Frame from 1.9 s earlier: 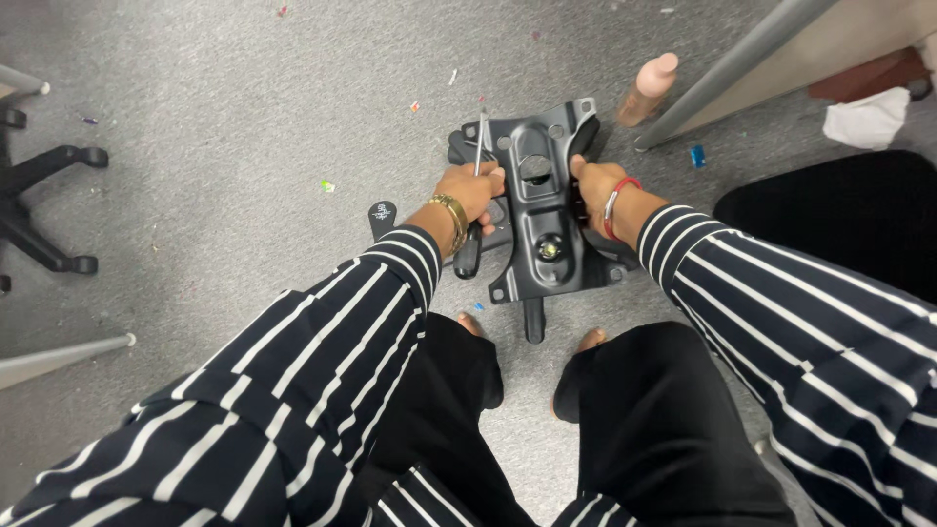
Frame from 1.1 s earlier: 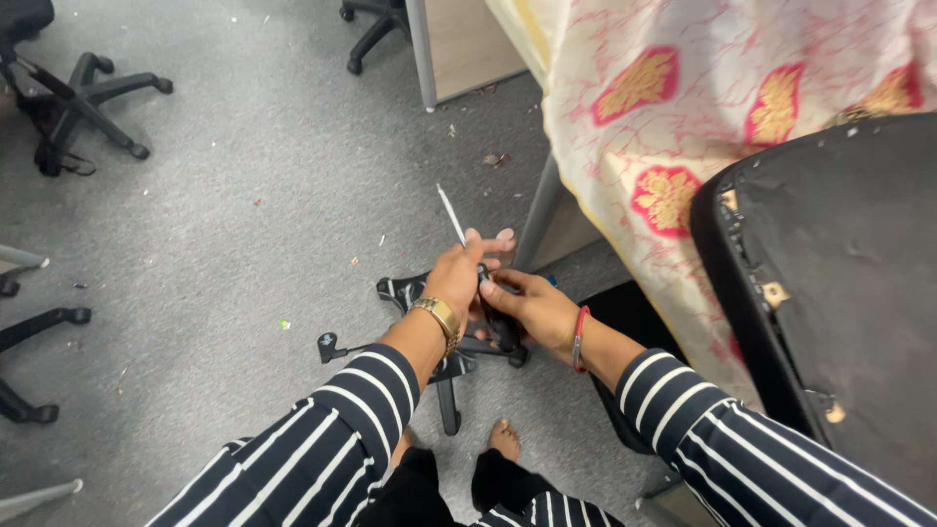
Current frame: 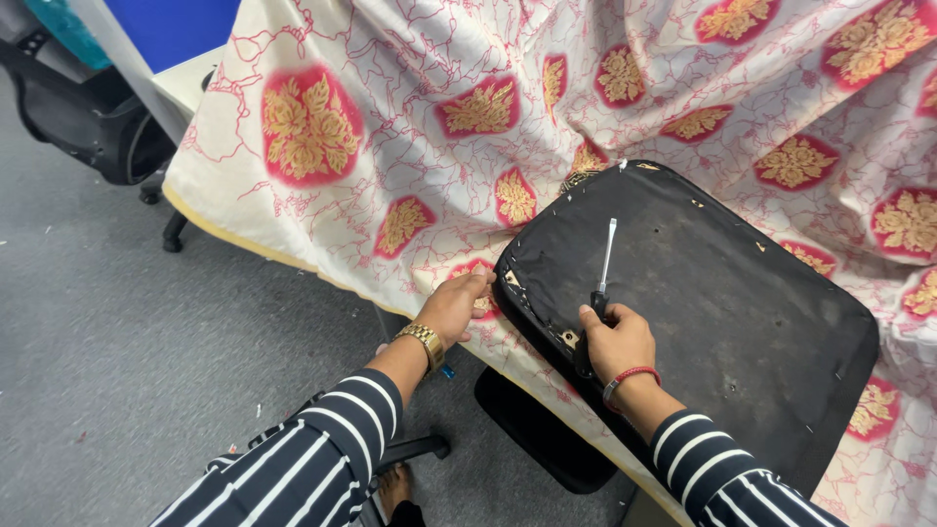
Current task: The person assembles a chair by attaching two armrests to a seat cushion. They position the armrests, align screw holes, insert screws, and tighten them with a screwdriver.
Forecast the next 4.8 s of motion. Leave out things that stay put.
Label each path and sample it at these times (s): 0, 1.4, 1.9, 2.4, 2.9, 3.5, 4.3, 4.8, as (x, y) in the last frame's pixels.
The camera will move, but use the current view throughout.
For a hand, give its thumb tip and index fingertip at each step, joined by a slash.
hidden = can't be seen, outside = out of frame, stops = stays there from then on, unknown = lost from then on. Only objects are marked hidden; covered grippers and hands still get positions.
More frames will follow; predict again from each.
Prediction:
black-handled screwdriver: (597, 302) (665, 298) (418, 272) (272, 197) (333, 102) (365, 115) (327, 133) (349, 84)
black seat cushion: (695, 322) (654, 276) (532, 186) stops
black loop armrest: hidden hidden outside outside (346, 22) (350, 37) (357, 70) (344, 18)
black loop armrest: hidden hidden hidden (358, 78) (405, 109) (404, 119) (398, 117) (368, 103)
left hand: (481, 271)/(493, 278) (508, 256)/(496, 225) (430, 251)/(432, 281) (267, 160)/(306, 178) (342, 106)/(339, 103) (364, 133)/(369, 115) (341, 155)/(356, 139) (346, 113)/(344, 85)
right hand: (586, 307)/(592, 321) (649, 301)/(664, 299) (409, 279)/(407, 272) (302, 177)/(310, 159) (377, 161)/(397, 143) (379, 176)/(390, 164) (387, 163)/(389, 158) (376, 156)/(379, 149)

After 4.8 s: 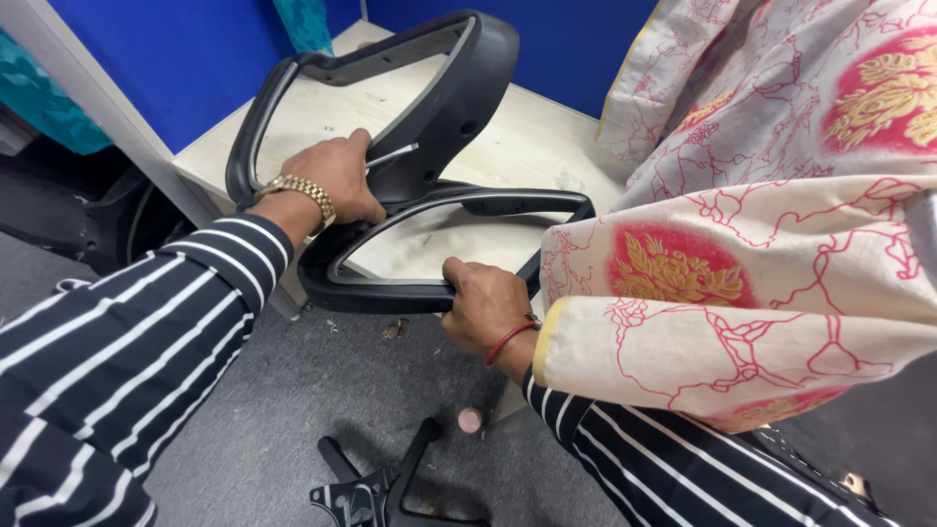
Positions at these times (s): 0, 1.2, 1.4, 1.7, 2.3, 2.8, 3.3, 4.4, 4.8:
black-handled screwdriver: (366, 164) outside outside outside outside (845, 59) outside outside outside
black loop armrest: (373, 117) outside outside outside outside outside (797, 165) (617, 81) (676, 94)
black loop armrest: (439, 249) outside outside outside outside outside outside outside outside
left hand: (377, 222)/(355, 160) outside outside outside outside outside/(855, 104) outside outside outside
right hand: (453, 302)/(453, 287) outside outside/(513, 520) outside/(797, 502) outside outside outside outside outside

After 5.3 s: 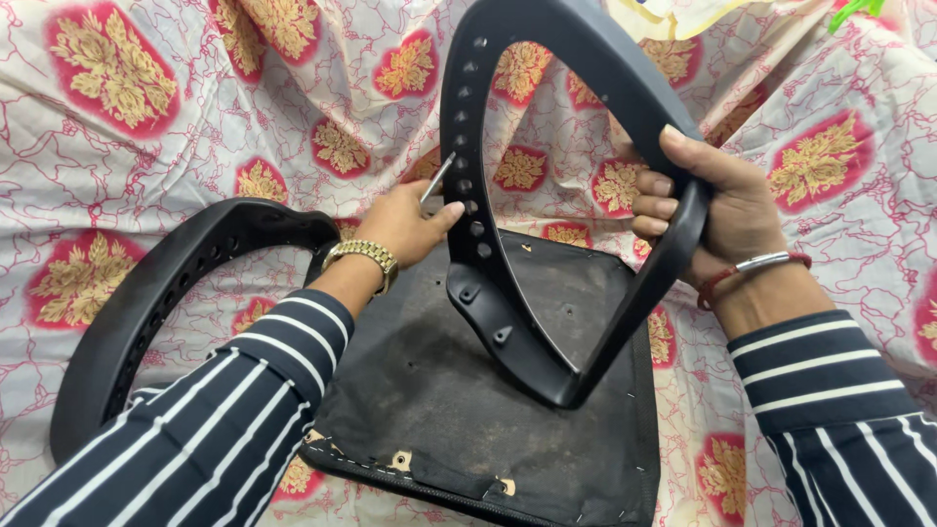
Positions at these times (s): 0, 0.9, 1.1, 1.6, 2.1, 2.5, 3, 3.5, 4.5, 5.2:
black-handled screwdriver: (426, 196) (403, 309) (411, 273) (434, 313) (408, 390) (396, 423) (328, 373) (315, 367) (321, 358) (315, 333)
black seat cushion: (480, 373) (480, 373) (480, 373) (480, 373) (495, 390) (509, 410) (511, 391) (490, 385) (500, 378) (498, 376)
black loop armrest: (571, 205) (551, 291) (598, 271) (757, 245) (829, 294) (859, 301) (782, 334) (778, 334) (704, 328) (719, 218)
left hand: (464, 215)/(442, 193) (447, 280)/(436, 278) (464, 257)/(456, 243) (482, 295)/(453, 315) (434, 399)/(416, 388) (434, 450)/(389, 388) (370, 405)/(319, 366) (358, 399)/(316, 369) (361, 396)/(320, 351) (342, 321)/(326, 322)
right hand: (677, 140)/(630, 154) (669, 258)/(647, 260) (687, 253)/(683, 255) (811, 282)/(819, 291) (877, 335)/(904, 343) (917, 332)/(935, 345) (815, 404)/(814, 403) (792, 417)/(790, 423) (749, 405)/(760, 401) (714, 303)/(715, 309)

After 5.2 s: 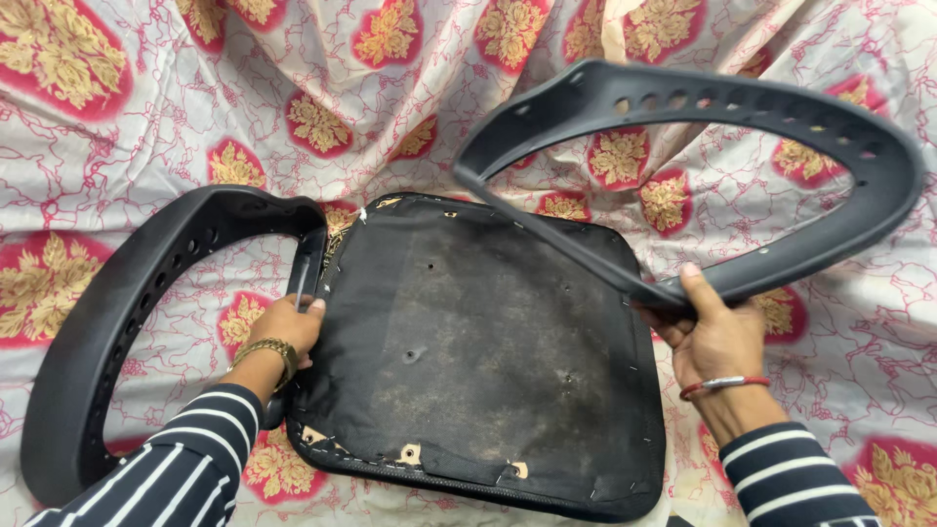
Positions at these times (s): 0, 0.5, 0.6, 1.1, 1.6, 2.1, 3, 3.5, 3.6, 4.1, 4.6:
black-handled screwdriver: (296, 315) (289, 297) (295, 293) (321, 276) (297, 296) (303, 360) (387, 439) (328, 424) (304, 362) (323, 285) (321, 292)
black seat cushion: (480, 351) (481, 342) (479, 340) (468, 343) (491, 303) (494, 302) (520, 317) (488, 335) (480, 336) (471, 338) (479, 302)
black loop armrest: (695, 183) (487, 302) (483, 300) (461, 264) (461, 264) (461, 264) (461, 264) (491, 321) (488, 325) (483, 341) (483, 341)
left hand: (322, 302)/(308, 304) (306, 273)/(311, 303) (322, 274)/(309, 311) (351, 268)/(334, 301) (333, 282)/(310, 311) (342, 349)/(308, 379) (434, 405)/(415, 443) (366, 374)/(313, 400) (335, 357)/(285, 364) (352, 298)/(316, 308) (354, 311)/(309, 305)
right hand: (691, 271)/(693, 277) (579, 338)/(570, 358) (577, 342)/(572, 368) (635, 334)/(652, 366) (619, 232)/(647, 239) (576, 193)/(582, 174) (542, 182)/(544, 185) (568, 266)/(570, 261) (578, 270)/(582, 274) (601, 328)/(615, 351) (607, 256)/(620, 254)

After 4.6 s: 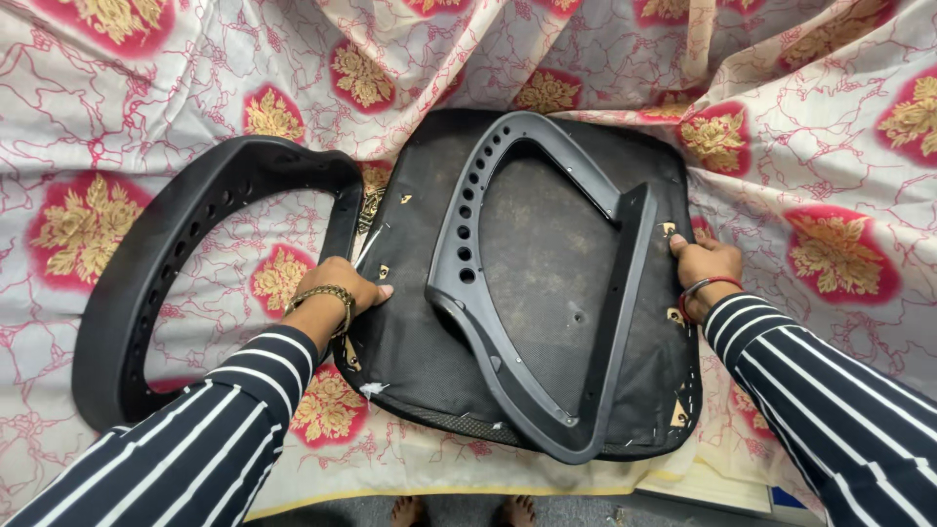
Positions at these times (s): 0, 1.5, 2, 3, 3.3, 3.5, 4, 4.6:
black-handled screwdriver: (353, 269) (454, 303) (533, 199) (563, 312) (540, 350) (541, 342) (526, 383) (577, 411)
black seat cushion: (524, 285) (509, 313) (509, 313) (531, 321) (532, 321) (547, 335) (543, 334) (596, 351)
black loop armrest: (545, 281) (618, 261) (775, 181) outside outside (923, 310) (808, 403) (796, 430)
left hand: (389, 292)/(340, 281) (505, 293)/(486, 289) (579, 196)/(571, 158) (597, 349)/(586, 288) (562, 388)/(559, 322) (564, 387)/(560, 330) (553, 429)/(561, 362) (613, 436)/(586, 401)
right hand: (673, 240)/(687, 237) (734, 218)/(750, 188) outside outside outside outside (815, 524)/(827, 507) outside/(805, 520)

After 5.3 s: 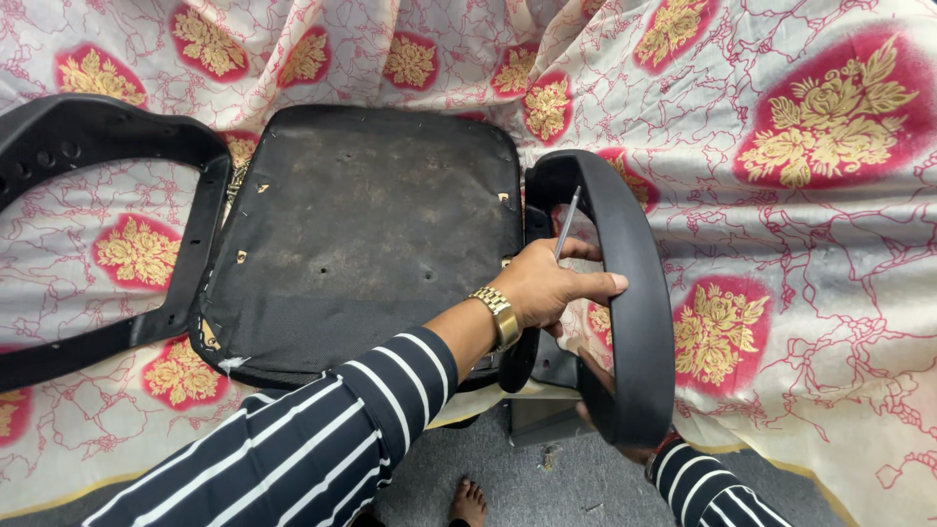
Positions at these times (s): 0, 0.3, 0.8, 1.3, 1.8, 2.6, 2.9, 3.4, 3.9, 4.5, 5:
black-handled screwdriver: (545, 285) (552, 309) (413, 291) (389, 309) (390, 309) (380, 326) (386, 359) (445, 354) (455, 348) (471, 331) (442, 363)
black seat cushion: (366, 246) (366, 246) (366, 246) (355, 239) (356, 243) (356, 237) (355, 242) (356, 244) (364, 242) (349, 231) (351, 236)
black loop armrest: (600, 293) (608, 310) (624, 304) (599, 290) (591, 286) (586, 284) (583, 261) (593, 186) (592, 223) (575, 223) (569, 223)
left hand: (620, 285)/(600, 262) (622, 321)/(613, 266) (450, 303)/(445, 305) (420, 328)/(401, 330) (416, 332)/(400, 322) (413, 336)/(393, 372) (426, 363)/(401, 399) (479, 383)/(512, 339) (489, 374)/(530, 349) (498, 362)/(532, 331) (475, 372)/(508, 351)
right hand: (594, 355)/(596, 341) (627, 317)/(590, 311) (701, 230)/(629, 241) (612, 202)/(600, 226) (601, 197)/(597, 229) (578, 224)/(587, 232) (580, 221)/(591, 219) (594, 224)/(603, 223) (582, 272)/(593, 268) (568, 282)/(585, 275) (558, 282)/(579, 267)

